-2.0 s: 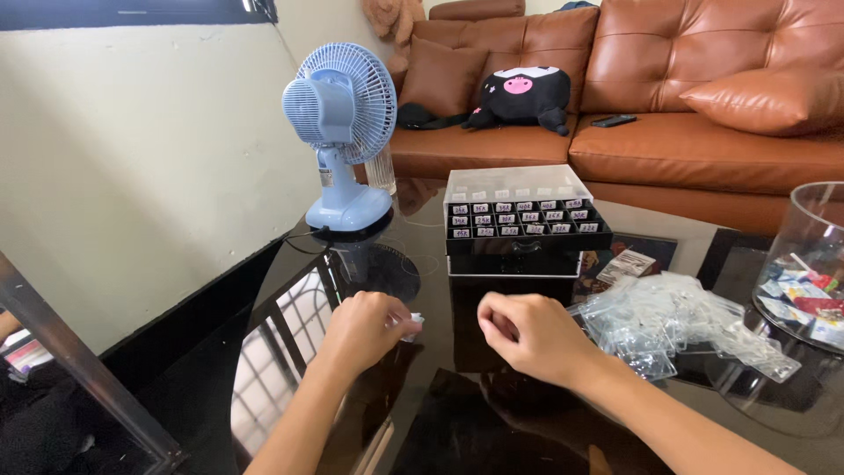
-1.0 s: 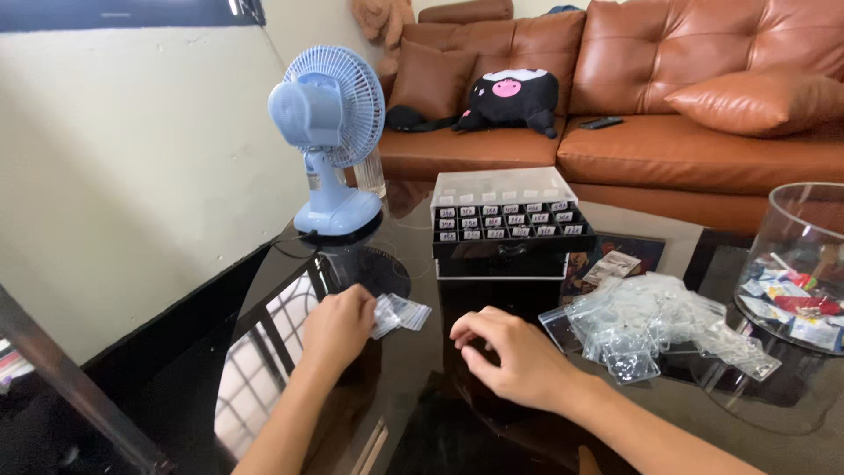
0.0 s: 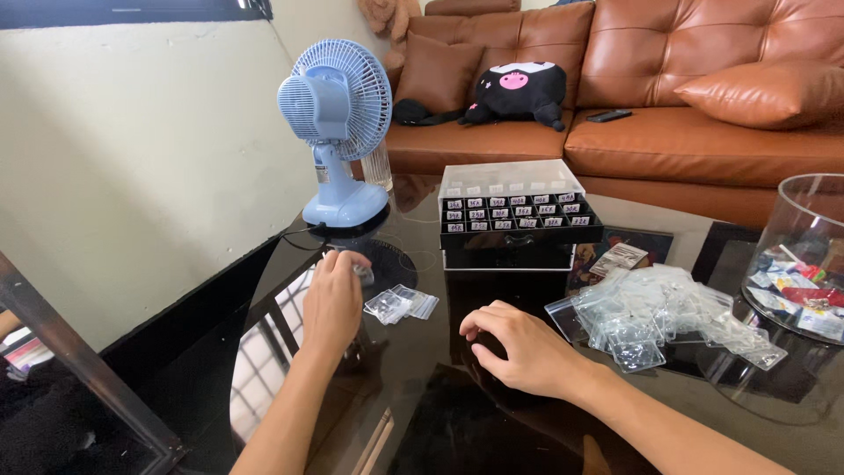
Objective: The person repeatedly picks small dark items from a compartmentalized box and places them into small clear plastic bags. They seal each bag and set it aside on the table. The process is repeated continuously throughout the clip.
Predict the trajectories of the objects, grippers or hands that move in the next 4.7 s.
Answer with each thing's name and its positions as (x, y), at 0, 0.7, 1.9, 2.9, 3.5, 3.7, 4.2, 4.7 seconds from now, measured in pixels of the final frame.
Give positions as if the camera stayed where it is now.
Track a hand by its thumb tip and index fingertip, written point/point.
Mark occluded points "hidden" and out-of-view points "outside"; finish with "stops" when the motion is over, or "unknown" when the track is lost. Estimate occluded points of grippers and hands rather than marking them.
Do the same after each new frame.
small clear zip bag: (361, 273) (415, 289) (471, 360) (468, 308) stops
tiny dark metal stud: hidden hidden hidden hidden hidden hidden (530, 220) (508, 290)
left hand: (349, 271)/(363, 270) (400, 276)/(415, 271) (484, 335)/(480, 334) (480, 321)/(473, 317) (478, 321)/(473, 315) stops
right hand: (475, 348)/(466, 343) (482, 321)/(474, 329) (479, 339)/(479, 349) (530, 240)/(521, 254) (526, 225)/(524, 228) (527, 222)/(525, 227) (529, 223)/(531, 225) (518, 283)/(517, 288)

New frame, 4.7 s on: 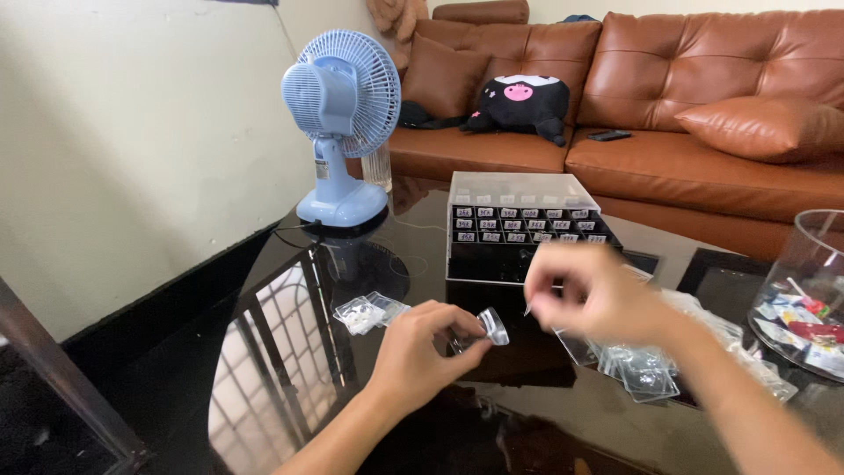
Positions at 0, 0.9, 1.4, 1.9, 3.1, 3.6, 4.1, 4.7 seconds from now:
small clear zip bag: (477, 331) (477, 332) (490, 350) (495, 361) (487, 345) (497, 360) (497, 365) (632, 345)
tiny dark metal stud: (527, 310) (486, 328) hidden hidden (487, 355) hidden hidden hidden
left hand: (486, 344)/(481, 337) (490, 350)/(477, 328) (488, 337)/(484, 335) (483, 336)/(484, 347) (481, 324)/(483, 331) (485, 335)/(482, 349) (487, 340)/(482, 355) (384, 322)/(373, 308)
right hand: (538, 303)/(538, 309) (496, 331)/(489, 346) (497, 333)/(494, 335) (488, 337)/(490, 343) (502, 323)/(497, 329) (493, 332)/(496, 346) (496, 333)/(501, 345) (639, 319)/(636, 328)

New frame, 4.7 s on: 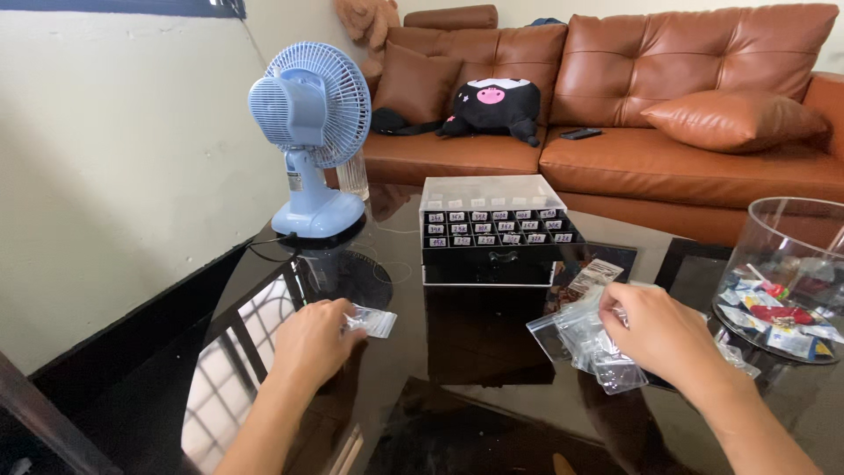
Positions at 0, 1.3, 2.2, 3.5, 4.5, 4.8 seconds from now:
small clear zip bag: hidden (351, 340) (344, 330) (450, 336) (459, 339) (451, 372)
left hand: (363, 331)/(351, 318) (330, 321)/(325, 314) (335, 311)/(341, 315) (339, 322)/(351, 318) (466, 350)/(470, 334) (451, 346)/(455, 345)
right hand: (609, 312)/(607, 321) (460, 369)/(467, 373) (462, 368)/(467, 373) (467, 321)/(452, 314) (466, 327)/(466, 334) (461, 343)/(459, 330)

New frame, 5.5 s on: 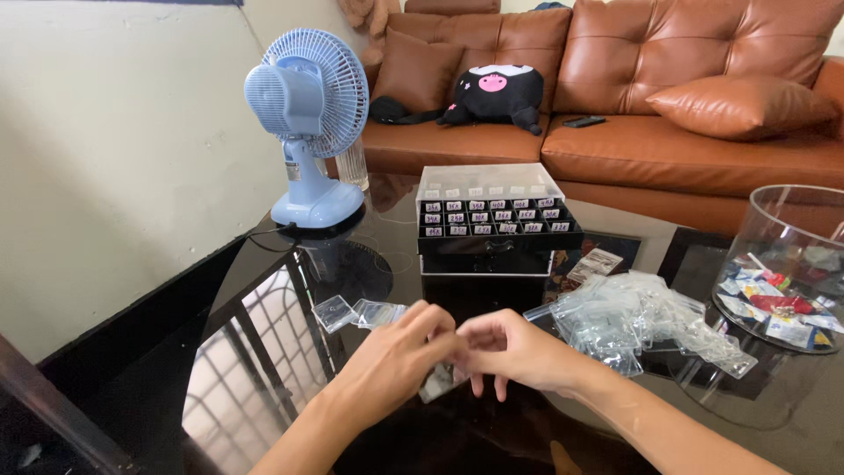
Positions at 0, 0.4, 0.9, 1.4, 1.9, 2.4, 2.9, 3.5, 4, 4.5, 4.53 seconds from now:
small clear zip bag: (442, 379) (456, 364) (447, 341) (425, 324) (422, 325) (422, 328) (438, 344) (446, 346) (456, 361) (455, 345) (455, 344)
tiny dark metal stud: hidden hidden hidden hidden hidden (503, 228) (462, 331) hidden hidden hidden hidden
left hand: (452, 357)/(452, 355) (461, 351)/(458, 351) (463, 347)/(461, 336) (442, 330)/(433, 325) (442, 331)/(435, 325) (441, 333)/(436, 326) (454, 351)/(443, 339) (453, 346)/(443, 314) (450, 336)/(443, 343) (443, 326)/(440, 328) (440, 325)/(439, 329)
right hand: (447, 360)/(448, 367) (450, 347)/(458, 362) (450, 334)/(454, 343) (512, 194)/(513, 197) (507, 232)/(504, 233) (507, 231)/(510, 232) (464, 321)/(466, 330) (449, 339)/(449, 337) (455, 335)/(453, 341) (460, 317)/(460, 330) (460, 318)/(460, 330)

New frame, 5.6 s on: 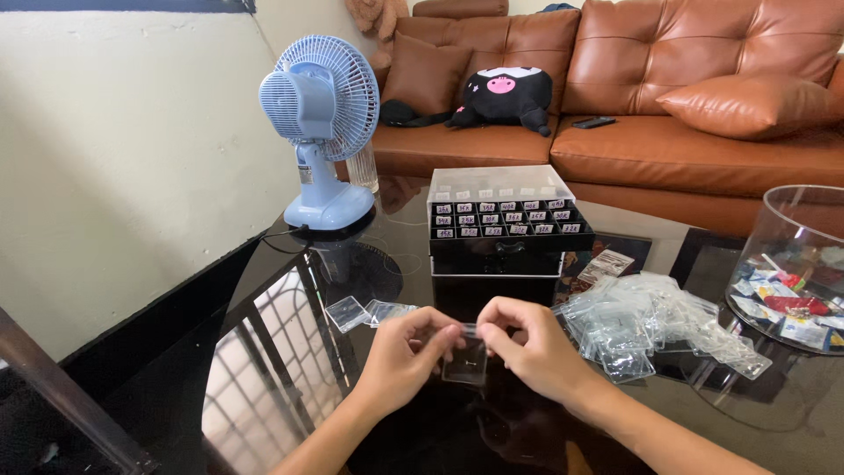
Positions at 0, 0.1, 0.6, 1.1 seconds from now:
small clear zip bag: (464, 355) (462, 357) (466, 356) (645, 309)
left hand: (460, 333)/(463, 339) (460, 328)/(455, 342) (464, 332)/(467, 334) (360, 330)/(350, 323)
right hand: (479, 327)/(481, 346) (471, 335)/(478, 353) (472, 332)/(472, 352) (634, 319)/(642, 318)

